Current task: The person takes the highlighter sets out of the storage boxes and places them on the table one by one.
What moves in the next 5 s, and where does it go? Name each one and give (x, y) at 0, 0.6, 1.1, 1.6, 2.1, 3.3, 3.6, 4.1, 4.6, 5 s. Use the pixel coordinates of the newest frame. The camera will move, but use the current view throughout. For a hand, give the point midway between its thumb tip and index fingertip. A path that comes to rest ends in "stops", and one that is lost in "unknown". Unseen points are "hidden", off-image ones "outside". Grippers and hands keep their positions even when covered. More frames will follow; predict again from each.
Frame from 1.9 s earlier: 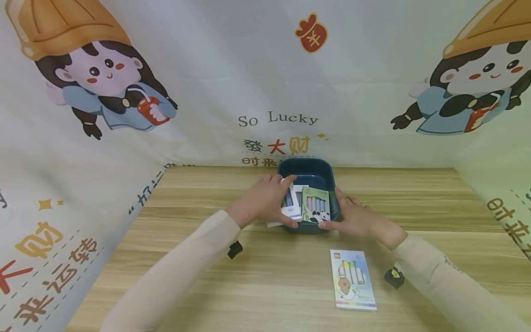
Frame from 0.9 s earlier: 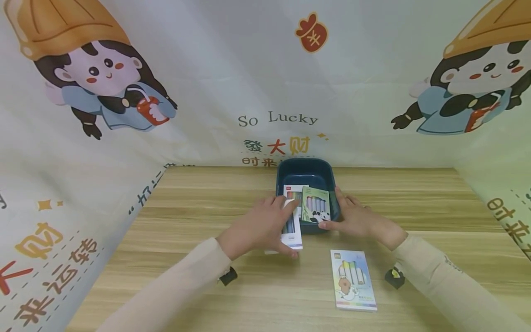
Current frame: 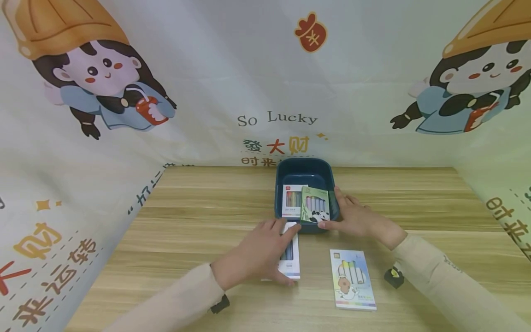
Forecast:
white highlighter set with red logo: (281, 251) (282, 255) (286, 258) (295, 262) hidden (316, 274) stops
left hand: (289, 248) (290, 253) (294, 255) (301, 259) unknown

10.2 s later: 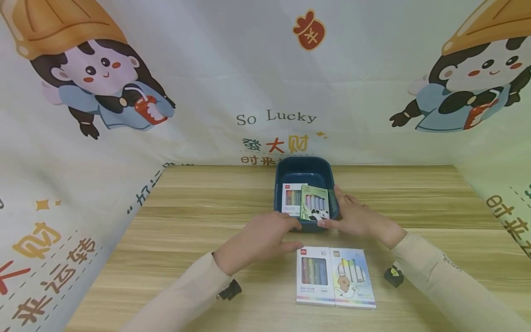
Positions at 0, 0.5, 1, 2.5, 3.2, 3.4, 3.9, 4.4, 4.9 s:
left hand: (293, 232) (294, 223) (294, 218) (305, 199) stops

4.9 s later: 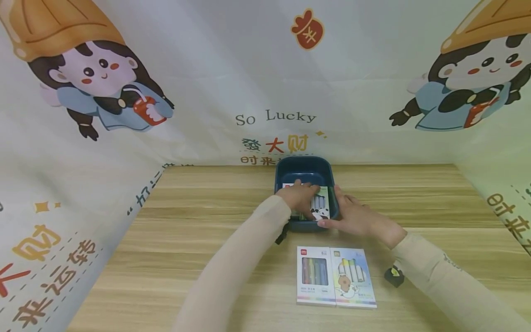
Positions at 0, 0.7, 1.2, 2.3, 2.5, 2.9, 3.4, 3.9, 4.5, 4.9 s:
green panda highlighter set: (314, 203) (314, 202) (313, 201) (312, 190) (310, 189) (309, 187) (307, 186) (305, 184) (302, 183) (300, 185)
left hand: (308, 201) (304, 200) (304, 197) (304, 189) (303, 188) (302, 188) (300, 187) (297, 184) (294, 185) (293, 186)

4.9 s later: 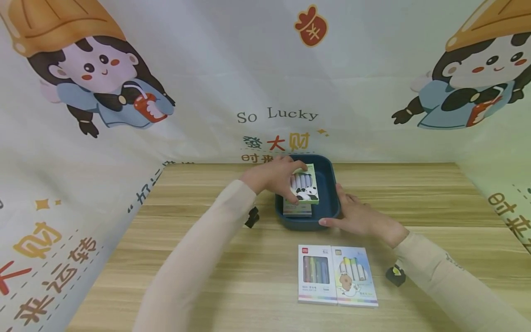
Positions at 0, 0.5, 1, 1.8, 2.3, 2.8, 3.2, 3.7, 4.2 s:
green panda highlighter set: (302, 184) (300, 185) (296, 192) (293, 196) (290, 202) (291, 211) (291, 214) (289, 220) (289, 227)
left hand: (294, 185) (293, 187) (288, 192) (285, 198) (283, 204) (284, 211) (284, 213) (282, 219) (282, 226)

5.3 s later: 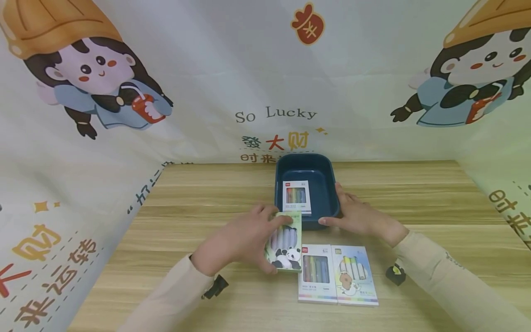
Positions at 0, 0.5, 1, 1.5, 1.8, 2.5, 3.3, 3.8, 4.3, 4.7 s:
green panda highlighter set: (284, 242) (281, 247) (281, 252) (282, 258) (282, 263) (282, 270) stops
left hand: (278, 239) (275, 244) (275, 249) (275, 255) (275, 259) (275, 264) stops

